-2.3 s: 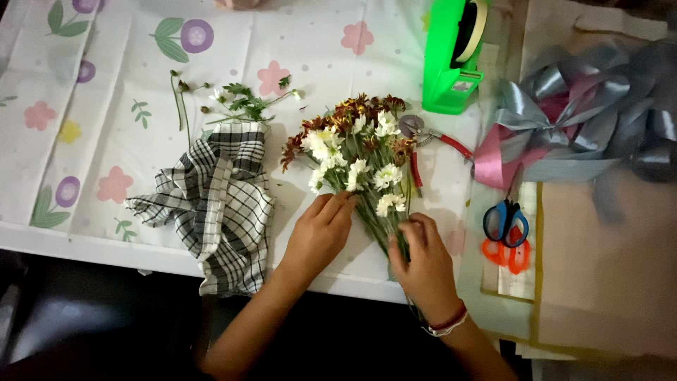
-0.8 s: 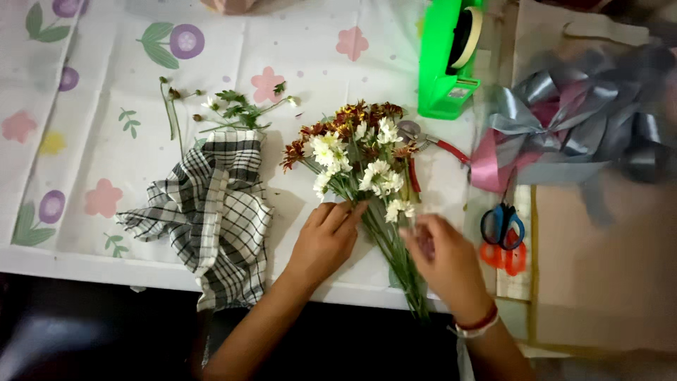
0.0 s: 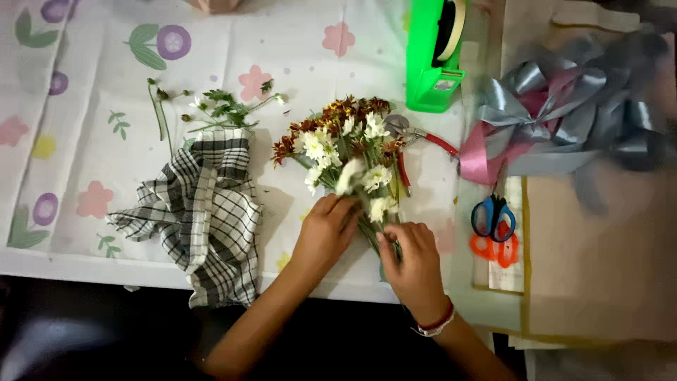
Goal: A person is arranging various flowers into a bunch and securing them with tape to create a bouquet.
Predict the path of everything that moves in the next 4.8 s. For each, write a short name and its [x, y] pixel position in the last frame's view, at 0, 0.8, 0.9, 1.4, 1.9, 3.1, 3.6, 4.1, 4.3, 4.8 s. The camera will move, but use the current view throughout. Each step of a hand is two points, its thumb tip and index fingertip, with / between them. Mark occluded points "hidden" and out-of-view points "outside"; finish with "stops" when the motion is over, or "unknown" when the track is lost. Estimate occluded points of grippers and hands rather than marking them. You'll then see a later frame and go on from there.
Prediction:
bunch of white and dark red flowers: [358, 185] [358, 184] [357, 185] [355, 185] [354, 192] [341, 137] [267, 105] [256, 90] [259, 102] [306, 161]
left hand: [359, 214]/[358, 198] [364, 200]/[357, 199] [364, 199]/[349, 211] [370, 210]/[351, 211] [364, 209]/[344, 225] [403, 205]/[403, 184] [324, 140]/[330, 130] [342, 161]/[344, 142] [348, 171]/[349, 152] [344, 272]/[341, 236]
right hand: [380, 237]/[383, 236] [373, 231]/[374, 239] [385, 231]/[384, 225] [394, 242]/[397, 214] [393, 252]/[401, 229] [376, 214]/[393, 192] [382, 231]/[372, 233] [373, 222]/[365, 238] [380, 230]/[376, 242] [436, 282]/[437, 293]

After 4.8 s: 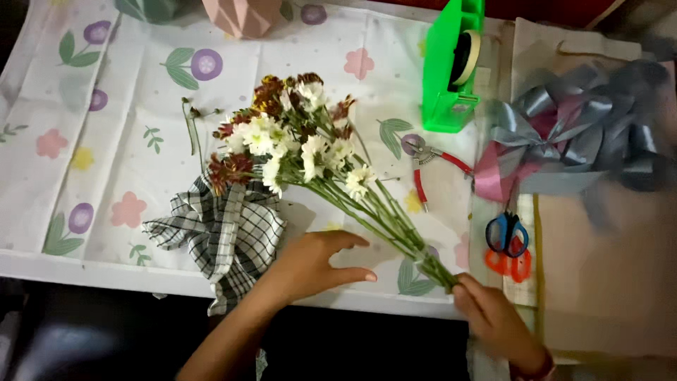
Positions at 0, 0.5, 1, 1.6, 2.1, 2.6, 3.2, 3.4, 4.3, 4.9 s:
bunch of white and dark red flowers: [328, 175] [254, 149] [260, 128] [275, 139] [283, 160] [289, 168] [299, 159] [308, 153] [320, 151] [322, 149]
red-handled pruning shears: [428, 161] [428, 161] [424, 163] [460, 201] [443, 231] [460, 223] [560, 275] [563, 268] [521, 288] [515, 287]
left hand: [371, 280]/[365, 246] [406, 252]/[413, 228] [382, 198]/[380, 202] [374, 217]/[370, 221] [374, 222]/[377, 218] [420, 292]/[428, 259] [449, 257]/[471, 259] [458, 232]/[483, 234] [468, 230]/[505, 234] [475, 231]/[511, 234]
right hand: [454, 294]/[454, 305] [409, 262]/[410, 271] [409, 190]/[436, 150] [465, 217]/[451, 186] [452, 248]/[445, 219] [470, 247]/[459, 216] [582, 309]/[571, 254] [590, 300]/[590, 255] [526, 308]/[544, 286] [515, 306]/[523, 287]

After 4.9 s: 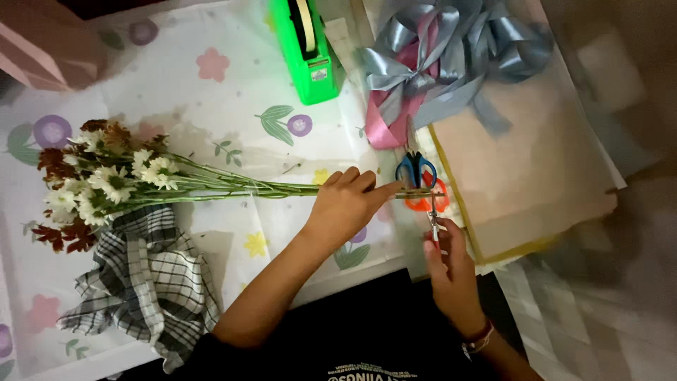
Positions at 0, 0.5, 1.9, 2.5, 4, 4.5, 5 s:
bunch of white and dark red flowers: [182, 183] [183, 183] [182, 184] [183, 184] [182, 185] [177, 187] [179, 200]
red-handled pruning shears: [435, 222] [424, 217] [415, 220] [414, 221] [412, 220] [424, 216] [325, 149]
left hand: [372, 191]/[400, 183] [375, 191]/[399, 186] [383, 197]/[399, 185] [377, 200]/[397, 193] [392, 201]/[395, 191] [391, 212]/[391, 200] [380, 254]/[377, 244]
right hand: [429, 245]/[435, 222] [420, 234]/[422, 213] [413, 242]/[417, 216] [410, 240]/[413, 221] [411, 239]/[409, 222] [416, 237]/[423, 214] [304, 176]/[301, 136]

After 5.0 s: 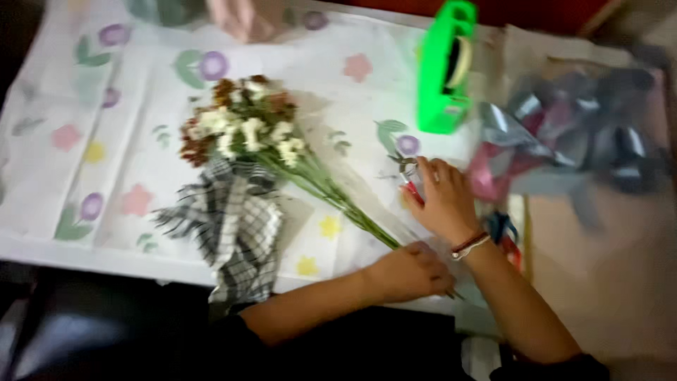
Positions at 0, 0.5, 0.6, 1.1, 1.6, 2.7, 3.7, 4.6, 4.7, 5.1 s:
bunch of white and dark red flowers: [291, 164] [275, 167] [279, 167] [315, 157] [376, 181] [360, 168] [328, 200] [338, 194] [337, 196] [310, 207]
red-handled pruning shears: [413, 177] [405, 168] [412, 165] [412, 165] [412, 165] [412, 165] [360, 69] [365, 59] stops
left hand: [443, 291]/[445, 280] [283, 185]/[245, 175] [276, 181]/[247, 176] [292, 167]/[296, 160] [353, 178]/[373, 176] [339, 190]/[367, 180] [345, 216]/[329, 195] [354, 216]/[346, 195] [358, 217]/[341, 188] [338, 228]/[321, 198]
right hand: [402, 191]/[419, 157] [370, 183]/[386, 153] [347, 207]/[355, 196] [378, 252]/[386, 243] [401, 260]/[407, 236] [372, 234]/[368, 220] [351, 80]/[366, 55] [430, 111]/[460, 97] [431, 113]/[462, 99] [425, 120]/[476, 90]

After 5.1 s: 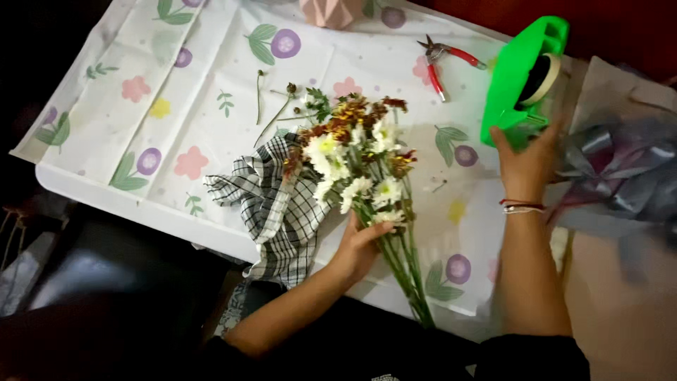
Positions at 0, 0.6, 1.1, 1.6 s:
bunch of white and dark red flowers: [368, 196] [352, 193] [328, 190] [343, 185]
black and white checkered cloth: [273, 206] [273, 206] [273, 206] [287, 248]
left hand: [395, 222]/[378, 190] [374, 227]/[359, 198] [360, 231]/[320, 216] [376, 244]/[354, 194]
right hand: [495, 132]/[559, 110] [503, 125]/[532, 126] [385, 143]/[399, 118] [381, 173]/[375, 156]

